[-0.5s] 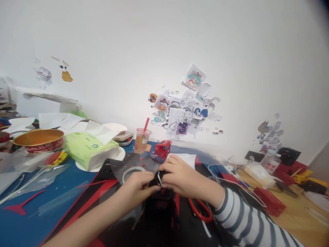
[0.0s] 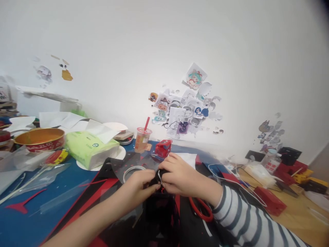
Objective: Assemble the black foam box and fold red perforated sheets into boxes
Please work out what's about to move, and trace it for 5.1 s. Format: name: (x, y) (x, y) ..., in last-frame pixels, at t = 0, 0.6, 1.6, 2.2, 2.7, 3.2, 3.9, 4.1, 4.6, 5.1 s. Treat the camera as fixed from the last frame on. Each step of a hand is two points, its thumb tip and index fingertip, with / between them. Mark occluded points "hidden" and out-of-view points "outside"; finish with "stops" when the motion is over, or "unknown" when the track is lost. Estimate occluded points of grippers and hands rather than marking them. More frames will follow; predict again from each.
black foam box: (160, 196) (159, 196) (162, 194) (162, 194) (163, 195) (167, 190) (170, 188) stops
left hand: (159, 184)/(158, 191) (158, 184)/(157, 191) (159, 189)/(162, 179) (160, 183)/(160, 186) (158, 176)/(159, 174) (161, 180)/(162, 173) (160, 185)/(161, 189) (159, 184)/(156, 192) (159, 183)/(155, 192) (160, 183)/(158, 191)
right hand: (163, 182)/(166, 185) (164, 181)/(166, 183) (187, 170)/(181, 158) (164, 183)/(165, 178) (166, 184)/(165, 172) (180, 171)/(177, 183) (181, 169)/(178, 180) (181, 170)/(177, 179) (181, 174)/(179, 187) (177, 173)/(175, 180)

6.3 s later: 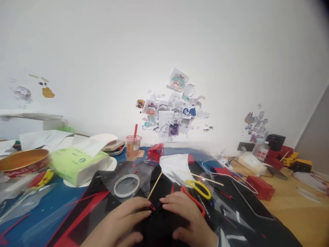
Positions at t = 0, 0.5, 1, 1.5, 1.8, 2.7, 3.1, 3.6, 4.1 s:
black foam box: (158, 220) (158, 222) (158, 216) (158, 219) (158, 221) (157, 224) (154, 220) (158, 219) (155, 206)
left hand: (142, 229)/(153, 214) (143, 235)/(145, 216) (146, 228)/(148, 206) (143, 229)/(150, 205) (145, 228)/(154, 207) (145, 240)/(158, 210) (136, 231)/(155, 210) (145, 229)/(157, 207) (145, 194)/(153, 185)
right hand: (169, 235)/(162, 208) (170, 236)/(164, 201) (171, 216)/(164, 200) (167, 225)/(164, 209) (169, 226)/(165, 211) (170, 239)/(162, 222) (168, 236)/(166, 197) (163, 232)/(163, 206) (163, 219)/(156, 199)

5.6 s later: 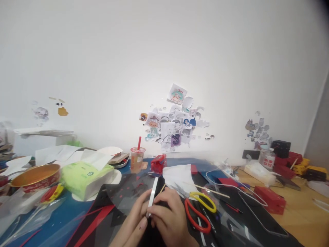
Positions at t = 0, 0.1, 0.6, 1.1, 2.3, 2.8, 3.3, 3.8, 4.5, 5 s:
black foam box: (158, 191) (158, 217) (164, 215) (168, 209) (163, 200) (163, 197) (161, 193) (161, 199) stops
white tape roll: (153, 195) (151, 194) (120, 182) (127, 199) stops
left hand: (146, 213)/(153, 192) (150, 211)/(158, 203) (130, 187)/(130, 188) (160, 227)/(168, 217) (166, 221)/(165, 227) (151, 212)/(160, 218) (159, 202)/(159, 209) (160, 200)/(160, 207) (161, 201)/(163, 206) (161, 201)/(163, 205)
right hand: (156, 206)/(148, 210) (159, 203)/(154, 206) (175, 195)/(174, 190) (175, 181)/(174, 177) (170, 206)/(167, 191) (174, 195)/(176, 179) (173, 198)/(173, 194) (168, 195)/(164, 199) (169, 194)/(168, 196) (168, 194)/(167, 195)

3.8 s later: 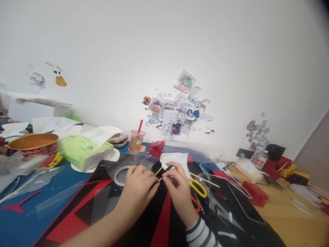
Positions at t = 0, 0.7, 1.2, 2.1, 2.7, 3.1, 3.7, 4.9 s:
black foam box: (159, 180) (160, 179) (161, 180) (160, 180) (161, 180) (162, 182) (162, 183) (161, 191)
white tape roll: (123, 176) (123, 176) (123, 176) (123, 176) (123, 176) (123, 176) (123, 176) (133, 168)
left hand: (158, 180)/(157, 187) (158, 181)/(160, 186) (159, 181)/(160, 185) (158, 181)/(159, 184) (159, 182)/(160, 186) (160, 182)/(161, 187) (162, 185)/(163, 189) (135, 156)/(129, 167)
right hand: (165, 177)/(162, 179) (167, 176)/(166, 178) (166, 176)/(165, 177) (165, 176)/(165, 178) (169, 174)/(166, 175) (170, 175)/(168, 173) (171, 173)/(170, 165) (166, 167)/(164, 161)

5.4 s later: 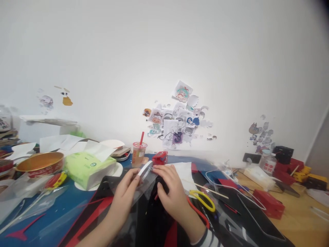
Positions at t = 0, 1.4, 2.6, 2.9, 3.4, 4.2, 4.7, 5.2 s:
black foam box: (157, 202) (155, 208) (156, 211) (156, 209) (157, 198) (155, 198) (154, 199) (155, 201)
white tape roll: (144, 171) (140, 170) (130, 182) stops
short white tape strip: hidden (150, 182) (154, 179) (157, 182) (162, 186) (155, 185) stops
left hand: (141, 177)/(143, 175) (142, 184)/(149, 176) (155, 194)/(158, 182) (153, 195)/(161, 181) (152, 196)/(152, 198) (148, 183)/(150, 185) (149, 181)/(151, 186) (149, 183)/(149, 190)
right hand: (162, 184)/(151, 172) (159, 183)/(154, 185) (157, 193)/(159, 182) (159, 197)/(162, 184) (166, 185)/(167, 185) (160, 187)/(159, 190) stops

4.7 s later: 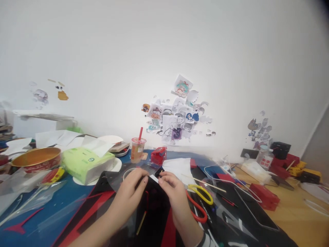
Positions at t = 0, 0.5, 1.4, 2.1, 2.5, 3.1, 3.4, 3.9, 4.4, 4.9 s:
black foam box: (153, 193) (154, 195) (153, 196) (152, 194) (155, 193) (157, 194) (157, 197) (161, 193) stops
white tape roll: (130, 175) (130, 175) (130, 175) (130, 175) (130, 175) (130, 175) (130, 175) (130, 175) (132, 176) (136, 164)
wooden stick: (142, 221) (142, 221) (142, 221) (142, 221) (146, 212) (156, 209) (156, 209) (150, 207) stops
left hand: (148, 176)/(150, 181) (148, 177)/(148, 184) (148, 177)/(148, 184) (145, 176)/(146, 182) (148, 178)/(150, 183) (152, 181)/(153, 187) (153, 182)/(156, 188) (135, 168)/(136, 162) (131, 183)/(133, 185) (139, 172)/(140, 176)
right hand: (159, 180)/(159, 184) (158, 181)/(157, 185) (157, 183)/(156, 188) (162, 182)/(159, 180) (161, 179)/(159, 182) (162, 181)/(157, 179) (160, 182)/(156, 183) (176, 171)/(176, 172) (173, 174)/(174, 173) (175, 171)/(174, 169)

